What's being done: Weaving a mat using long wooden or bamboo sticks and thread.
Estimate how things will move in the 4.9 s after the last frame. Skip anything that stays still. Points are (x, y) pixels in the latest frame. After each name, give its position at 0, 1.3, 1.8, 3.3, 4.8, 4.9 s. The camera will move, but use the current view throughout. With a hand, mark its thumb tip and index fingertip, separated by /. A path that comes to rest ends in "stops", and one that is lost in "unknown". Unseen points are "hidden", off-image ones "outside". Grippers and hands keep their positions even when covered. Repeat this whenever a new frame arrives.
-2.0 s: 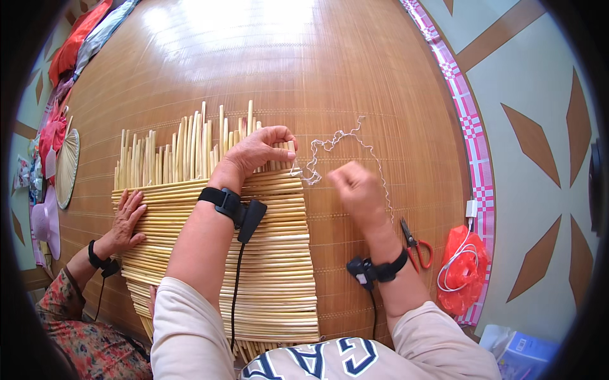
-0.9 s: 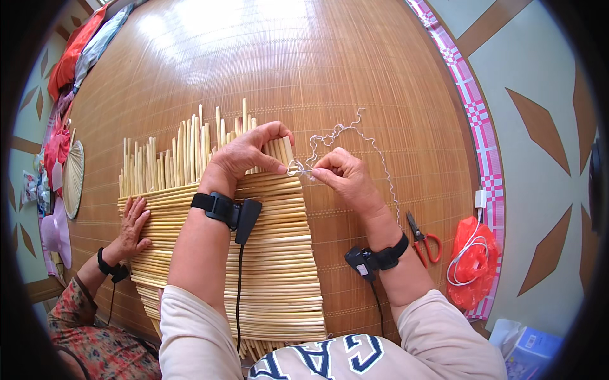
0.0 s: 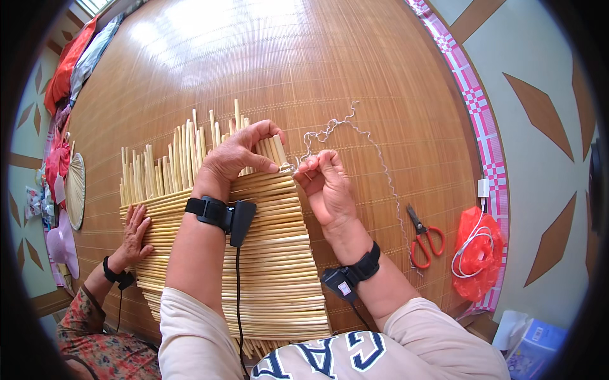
white thread: (333, 124) (386, 201) (399, 237) (341, 240) (350, 229) (350, 229)
left hand: (276, 172)/(282, 137) (283, 168)/(286, 140) stops
right hand: (324, 150)/(321, 157) (518, 219)/(517, 225) (513, 332)/(514, 333) (308, 182)/(314, 184) (298, 196)/(299, 186) (298, 196)/(299, 185)

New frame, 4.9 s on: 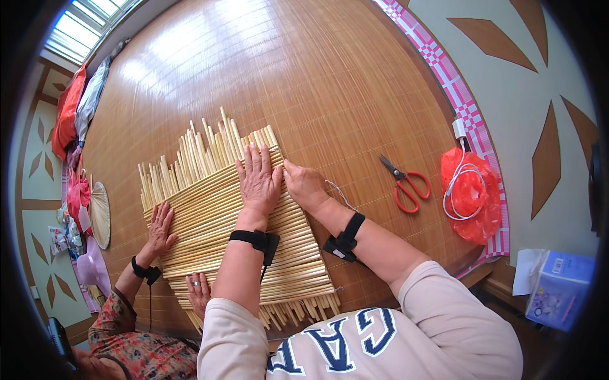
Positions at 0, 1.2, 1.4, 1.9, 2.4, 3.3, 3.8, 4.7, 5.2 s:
white thread: (338, 190) hidden hidden hidden (323, 193) (316, 186) (312, 181) (331, 198) (387, 145)
right hand: (285, 169)/(286, 161) (280, 146)/(281, 132) (273, 147)/(274, 144) (284, 143)/(280, 142) (295, 149)/(297, 141) (283, 156)/(281, 143) (290, 131)/(292, 133) (329, 180)/(336, 176) (403, 131)/(411, 129)

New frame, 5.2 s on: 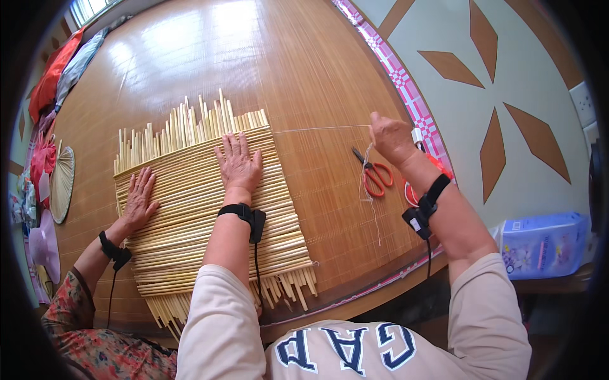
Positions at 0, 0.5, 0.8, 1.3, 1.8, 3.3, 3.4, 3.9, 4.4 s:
bamboo stick mat: (207, 209) (215, 223) (215, 223) (206, 222) (202, 216) (209, 243) (207, 242) (208, 236) (208, 231)
white thread: (362, 127) (349, 167) stops
left hand: (256, 147)/(237, 129) (213, 142)/(193, 122) (192, 301)/(169, 284) (172, 295)/(149, 298) (168, 295)/(152, 294) (209, 259)/(183, 245) (233, 250)/(208, 236) unknown
right hand: (372, 123)/(378, 122) (351, 98)/(349, 98) (304, 232)/(308, 226) (297, 263)/(311, 253) (300, 260)/(310, 253) (294, 281)/(302, 265) (291, 283)/(297, 266) (293, 245)/(294, 241) (282, 226)/(273, 222)

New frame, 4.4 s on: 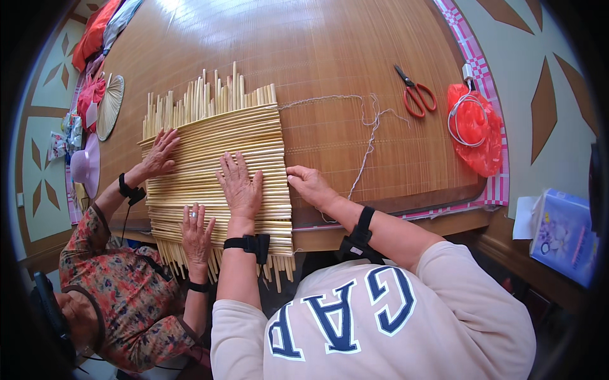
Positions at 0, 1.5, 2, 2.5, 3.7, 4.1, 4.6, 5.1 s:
bamboo stick mat: (217, 176) (217, 187) (219, 184) hidden (217, 189) stops
left hand: (258, 170)/(237, 149) (259, 182)/(241, 161) (272, 181)/(255, 158) unknown
right hand: (289, 175)/(283, 170) (280, 182)/(284, 153) (286, 177)/(284, 157) (281, 206)/(286, 180) (293, 238)/(296, 213) (289, 242)/(293, 216) (292, 257)/(295, 230) (296, 252)/(294, 229)

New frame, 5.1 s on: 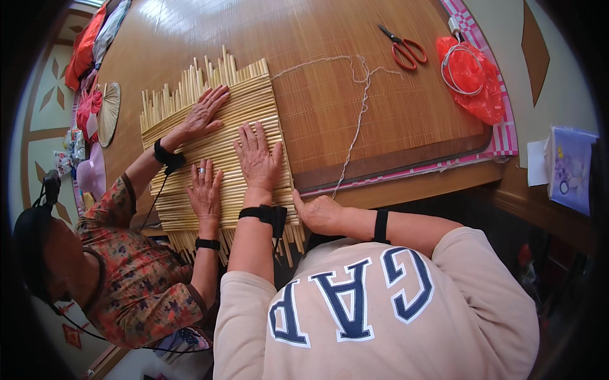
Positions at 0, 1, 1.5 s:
bamboo stick mat: (223, 158) (214, 144) (215, 134)
white thread: (364, 72) (343, 78) (367, 78)
left hand: (279, 141)/(256, 119) (265, 100)/(248, 83) (277, 100)/(249, 78)
right hand: (302, 213)/(298, 189) (290, 86)/(294, 84) (290, 74)/(295, 69)

